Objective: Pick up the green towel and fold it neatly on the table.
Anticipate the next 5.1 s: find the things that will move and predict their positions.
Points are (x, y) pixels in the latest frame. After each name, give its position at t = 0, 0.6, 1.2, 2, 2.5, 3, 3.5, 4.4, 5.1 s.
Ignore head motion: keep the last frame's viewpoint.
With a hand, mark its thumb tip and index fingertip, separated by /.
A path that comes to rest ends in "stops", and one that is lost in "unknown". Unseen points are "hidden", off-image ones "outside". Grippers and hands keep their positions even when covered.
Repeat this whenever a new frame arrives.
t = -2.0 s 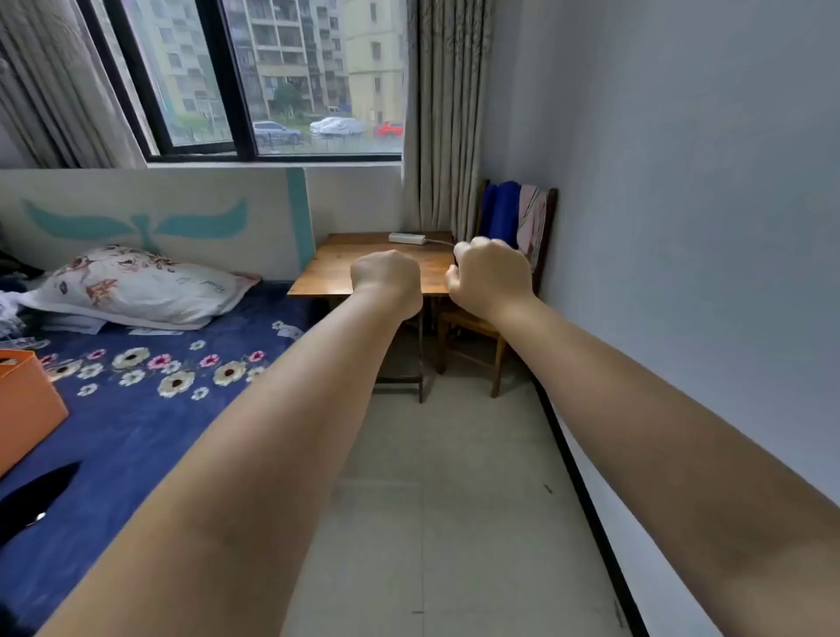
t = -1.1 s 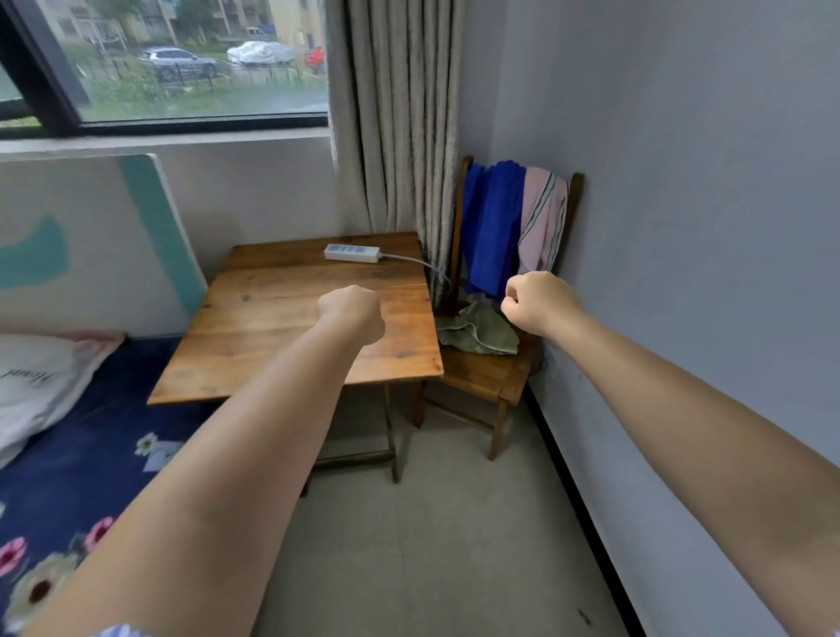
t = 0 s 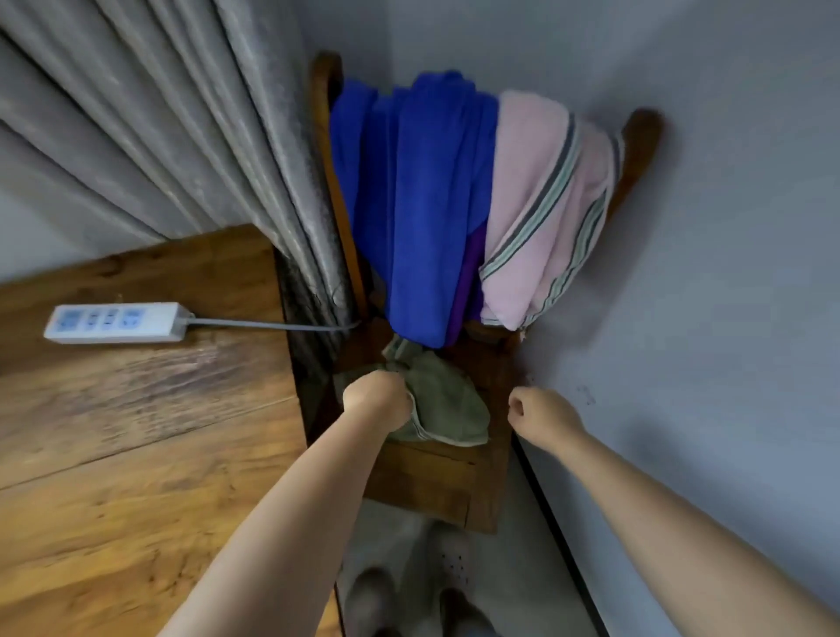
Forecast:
green towel: (436, 398) (415, 395) (425, 398) (72, 473) outside outside outside (40, 553) outside
left hand: (399, 389)/(396, 390) (418, 428)/(421, 408) (382, 363)/(385, 366) outside outside outside outside outside outside
right hand: (512, 406)/(511, 410) (473, 451)/(460, 419) (452, 371)/(447, 370) outside outside outside outside (45, 546)/(84, 520) outside

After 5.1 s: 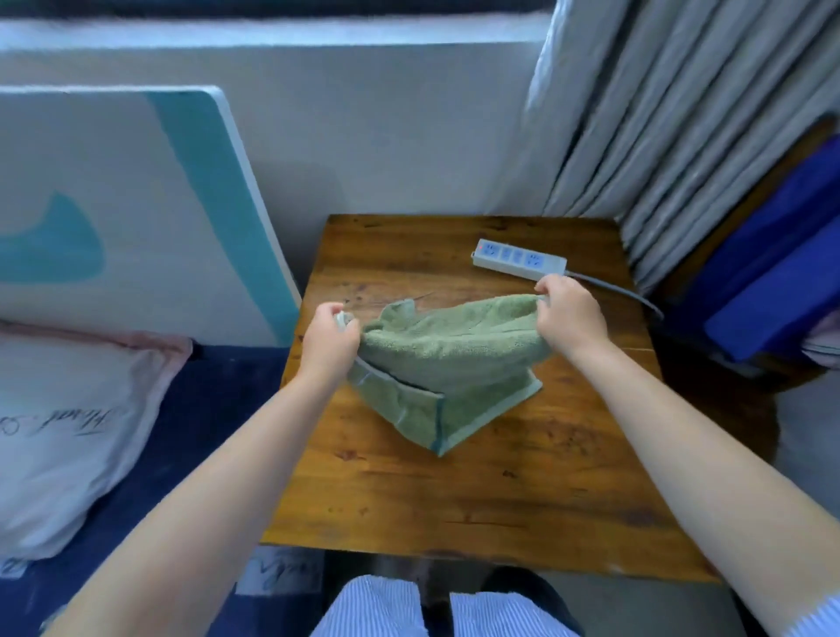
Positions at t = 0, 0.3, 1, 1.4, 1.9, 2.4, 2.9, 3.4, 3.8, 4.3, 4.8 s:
green towel: (444, 365) (444, 372) (445, 305) (445, 391) (436, 363) (451, 171) (440, 390) (437, 425) (436, 428) (440, 413) (440, 427)
left hand: (351, 317)/(344, 306) (351, 323)/(351, 331) (347, 305)/(344, 310) (352, 435)/(353, 450) (352, 316)/(357, 328) (293, 144)/(284, 171) (342, 457)/(356, 452) (339, 482)/(334, 479) (371, 367)/(378, 364) (388, 331)/(404, 305) (370, 348)/(372, 351)
right hand: (545, 295)/(539, 287) (562, 309)/(553, 310) (555, 314)/(551, 314) (556, 455)/(550, 455) (537, 320)/(527, 324) (612, 96)/(591, 94) (536, 476)/(539, 487) (524, 478)/(530, 493) (494, 338)/(492, 318) (478, 349)/(467, 353) (498, 352)/(495, 355)

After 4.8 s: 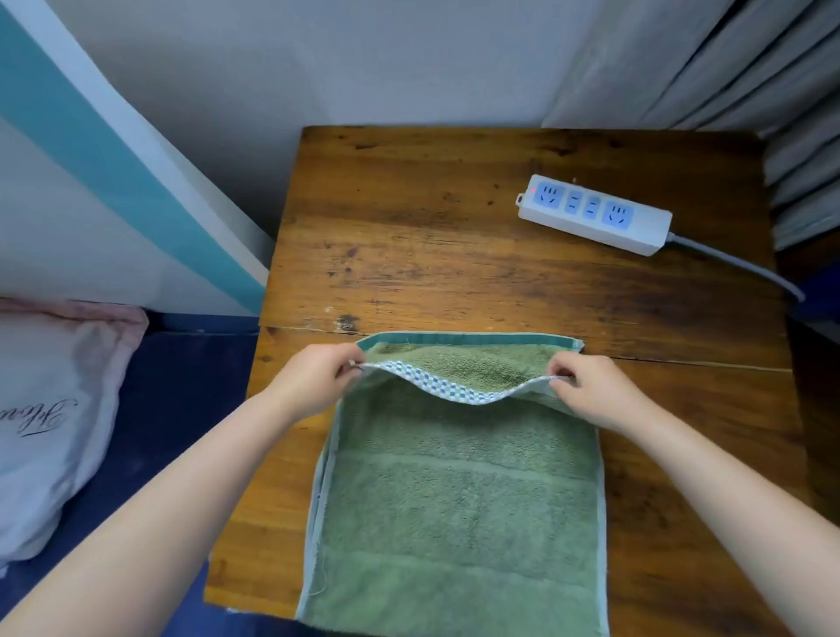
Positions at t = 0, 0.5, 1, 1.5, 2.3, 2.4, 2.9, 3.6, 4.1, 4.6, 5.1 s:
green towel: (459, 486) (455, 477) (459, 455) (458, 463) (454, 440) (457, 386) (504, 110) (462, 215) (427, 223) (430, 41) (442, 383)
left hand: (360, 365)/(364, 365) (340, 349)/(338, 349) (342, 354)/(349, 347) (360, 341)/(357, 345) (347, 274)/(348, 274) (330, 203)/(339, 200) outside (149, 38)/(190, 38) outside/(137, 12) outside (292, 466)/(297, 470)
right hand: (551, 375)/(547, 382) (556, 347)/(555, 348) (574, 356)/(559, 342) (566, 343)/(555, 338) (616, 327)/(610, 323) (654, 243)/(639, 238) unknown

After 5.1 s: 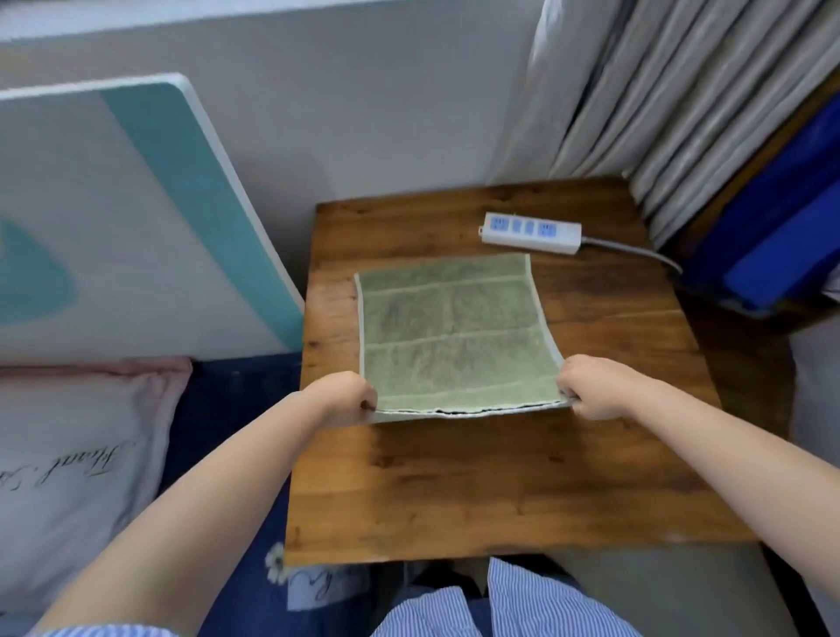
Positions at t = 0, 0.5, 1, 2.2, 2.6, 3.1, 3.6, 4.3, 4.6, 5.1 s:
green towel: (455, 339) (457, 399) (457, 365) (454, 367) (449, 369) (450, 374) (453, 373) (452, 374) (444, 365) (393, 377)
left hand: (362, 410)/(364, 418) (369, 450)/(361, 453) (360, 321)/(361, 326) (357, 334)/(339, 341) (355, 393)/(360, 404) (343, 402)/(342, 409) (442, 376)/(427, 346) (452, 382)/(437, 353) (435, 380)/(423, 353) (311, 460)/(297, 440)
right hand: (577, 398)/(580, 407) (565, 434)/(570, 434) (543, 309)/(532, 305) (528, 319)/(536, 302) (515, 382)/(520, 354) (514, 396)/(524, 366) (531, 395)/(560, 372) (527, 378)/(531, 381) (498, 355)/(498, 347) (371, 421)/(367, 394)

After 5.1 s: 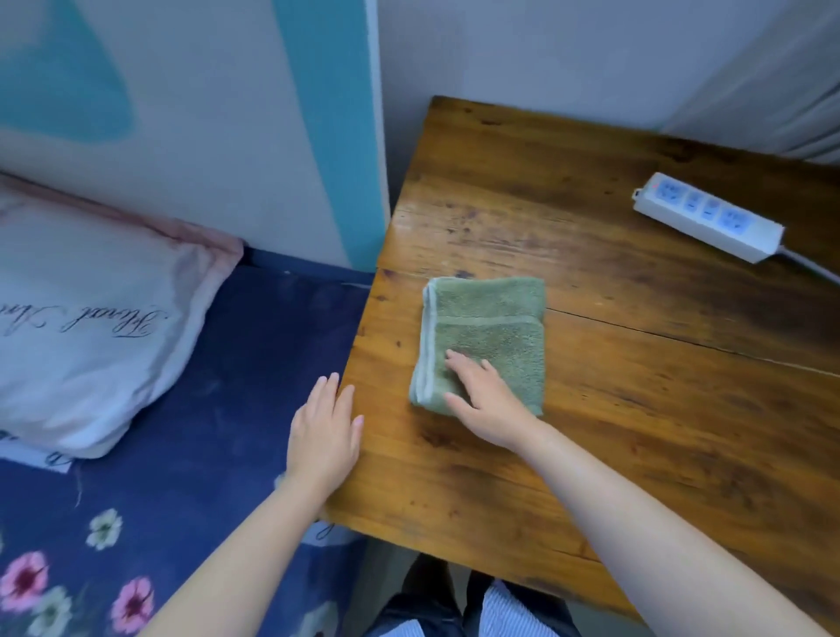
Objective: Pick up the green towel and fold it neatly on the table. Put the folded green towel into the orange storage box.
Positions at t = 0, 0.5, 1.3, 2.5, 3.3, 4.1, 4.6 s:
green towel: (482, 344) (484, 347) (483, 343) outside outside outside outside
left hand: (359, 408)/(346, 376) (446, 382)/(427, 361) (416, 406)/(430, 386) outside outside unknown
right hand: (443, 388)/(442, 352) (506, 416)/(498, 358) (503, 425)/(491, 367) (182, 635)/(131, 616) outside outside outside

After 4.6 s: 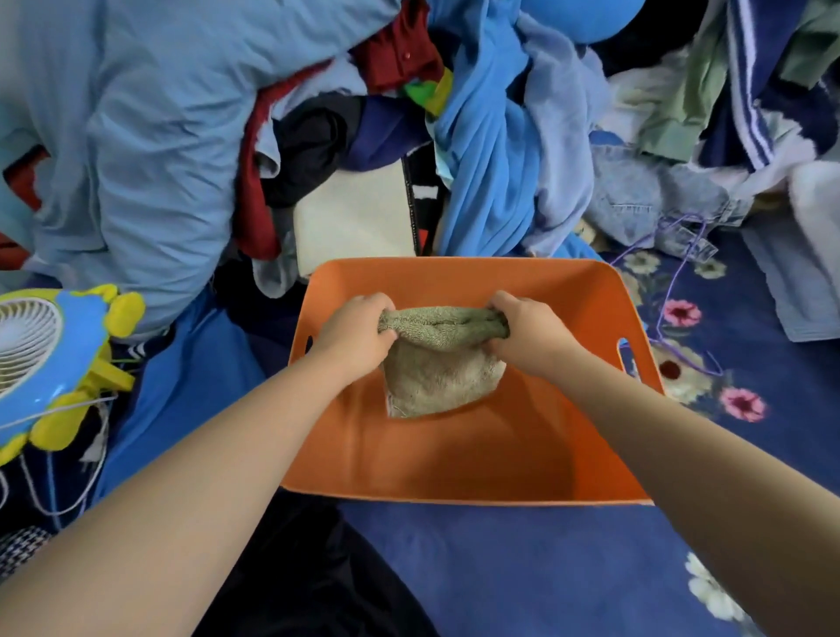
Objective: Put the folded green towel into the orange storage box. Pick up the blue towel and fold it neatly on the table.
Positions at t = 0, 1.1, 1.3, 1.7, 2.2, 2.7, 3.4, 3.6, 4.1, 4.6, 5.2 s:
green towel: (444, 357) (409, 407) (412, 407) (423, 416) (424, 420) (400, 409) (401, 395) (399, 396) (410, 424) hidden hidden
left hand: (390, 328)/(391, 313) (297, 346)/(295, 335) (296, 350)/(292, 326) (296, 349)/(293, 326) (296, 352)/(291, 321) (298, 349)/(288, 314) (296, 353)/(289, 318) (292, 351)/(285, 322) (359, 375)/(359, 367) unknown
right hand: (488, 339)/(486, 310) (410, 457)/(412, 392) (418, 456)/(397, 428) (437, 463)/(426, 453) (444, 437)/(453, 386) (427, 410)/(435, 373) (398, 442)/(372, 429) (404, 450)/(376, 430) (446, 412)/(437, 393) unknown

